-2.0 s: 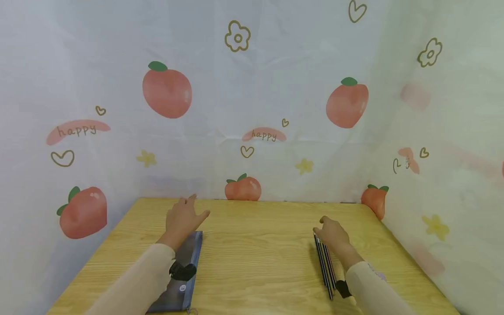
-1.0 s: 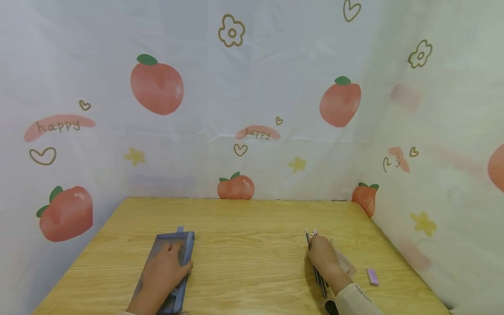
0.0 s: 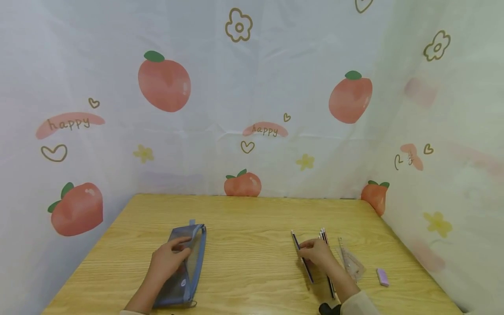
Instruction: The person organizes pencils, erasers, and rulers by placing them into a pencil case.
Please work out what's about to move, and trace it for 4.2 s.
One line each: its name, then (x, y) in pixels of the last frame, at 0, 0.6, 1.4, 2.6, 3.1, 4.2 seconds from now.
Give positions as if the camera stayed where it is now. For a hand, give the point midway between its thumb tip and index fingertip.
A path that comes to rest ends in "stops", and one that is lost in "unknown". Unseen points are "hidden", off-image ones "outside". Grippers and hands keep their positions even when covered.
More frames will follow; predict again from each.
blue mesh pencil case: (182, 266) (187, 263) (203, 256) (222, 250) (227, 251) (233, 254)
dark striped pencil: (302, 256) (294, 256) (278, 252) (254, 250) (250, 250) (245, 247)
left hand: (185, 246) (190, 244) (207, 239) (226, 235) (231, 237) (235, 240)
right hand: (298, 252) (290, 251) (274, 247) (251, 246) stops

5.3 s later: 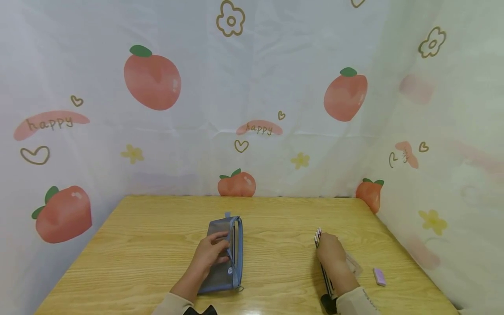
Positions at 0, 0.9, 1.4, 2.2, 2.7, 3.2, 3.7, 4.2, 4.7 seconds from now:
dark blue pencil: (323, 267) (314, 266) (296, 259) (273, 258) (263, 258) (254, 259) (248, 257) (245, 255) (241, 253)
left hand: (225, 241) (225, 240) (226, 240) (227, 243) (228, 243) (229, 243) (231, 244) stops
right hand: (321, 247) (308, 250) (292, 246) (271, 249) (261, 249) (251, 253) (244, 251) (242, 249) (239, 248)

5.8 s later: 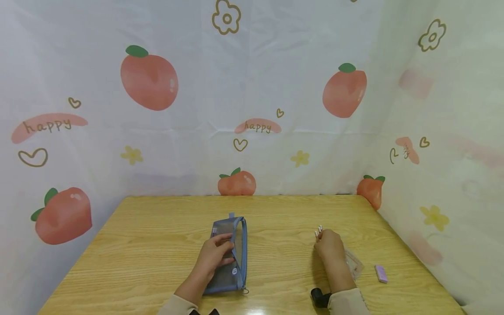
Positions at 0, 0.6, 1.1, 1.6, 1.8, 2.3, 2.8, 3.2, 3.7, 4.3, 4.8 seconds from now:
yellow pencil: hidden (321, 258) (317, 258) (307, 259) (303, 258) (288, 258) (269, 257) (257, 256) (248, 256) (245, 256) (243, 253)
right hand: (318, 244) (320, 248) (315, 250) (302, 244) (300, 243) (285, 244) (267, 247) (255, 247) (246, 248) (242, 244) (242, 243)

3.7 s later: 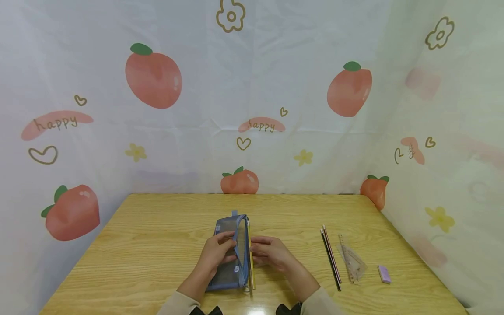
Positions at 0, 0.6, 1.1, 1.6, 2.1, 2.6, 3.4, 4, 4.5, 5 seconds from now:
dark green pencil: (330, 260) (330, 260) (330, 260) (330, 260) (330, 260) (329, 261) (329, 261) (326, 261) (320, 259) (310, 256)
right hand: (248, 246) (245, 243) (244, 241) (246, 243) (297, 241) (328, 252) (328, 255) (322, 255) (316, 252) (305, 248)

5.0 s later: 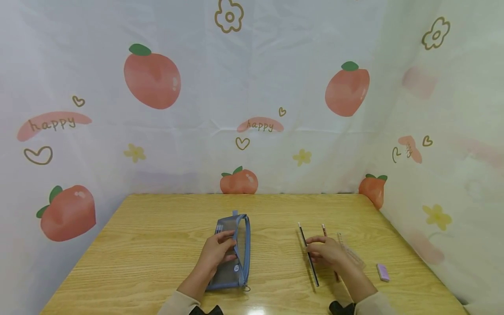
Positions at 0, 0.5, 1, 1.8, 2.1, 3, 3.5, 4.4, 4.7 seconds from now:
dark green pencil: (309, 255) (290, 249) (265, 251) (251, 250) (250, 251) (250, 252) (247, 250) (242, 248) hidden
right hand: (305, 247) (287, 241) (262, 243) (248, 243) (248, 244) (247, 245) (244, 244) (241, 239) (240, 241)

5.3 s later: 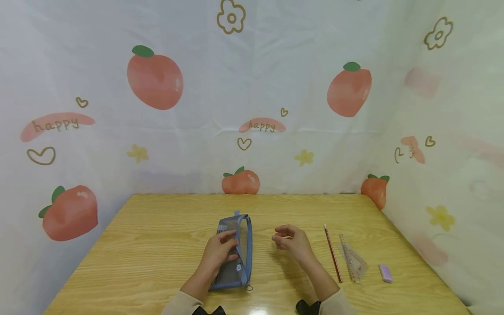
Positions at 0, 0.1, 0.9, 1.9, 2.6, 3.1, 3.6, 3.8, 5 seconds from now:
red pencil: (333, 253) (333, 253) (332, 253) (320, 250) (293, 245) (279, 245) (266, 246) (262, 248) (250, 248)
right hand: (273, 236) (290, 236) (329, 251) (316, 245) (289, 239) (275, 238) (262, 241) (258, 242) (245, 241)

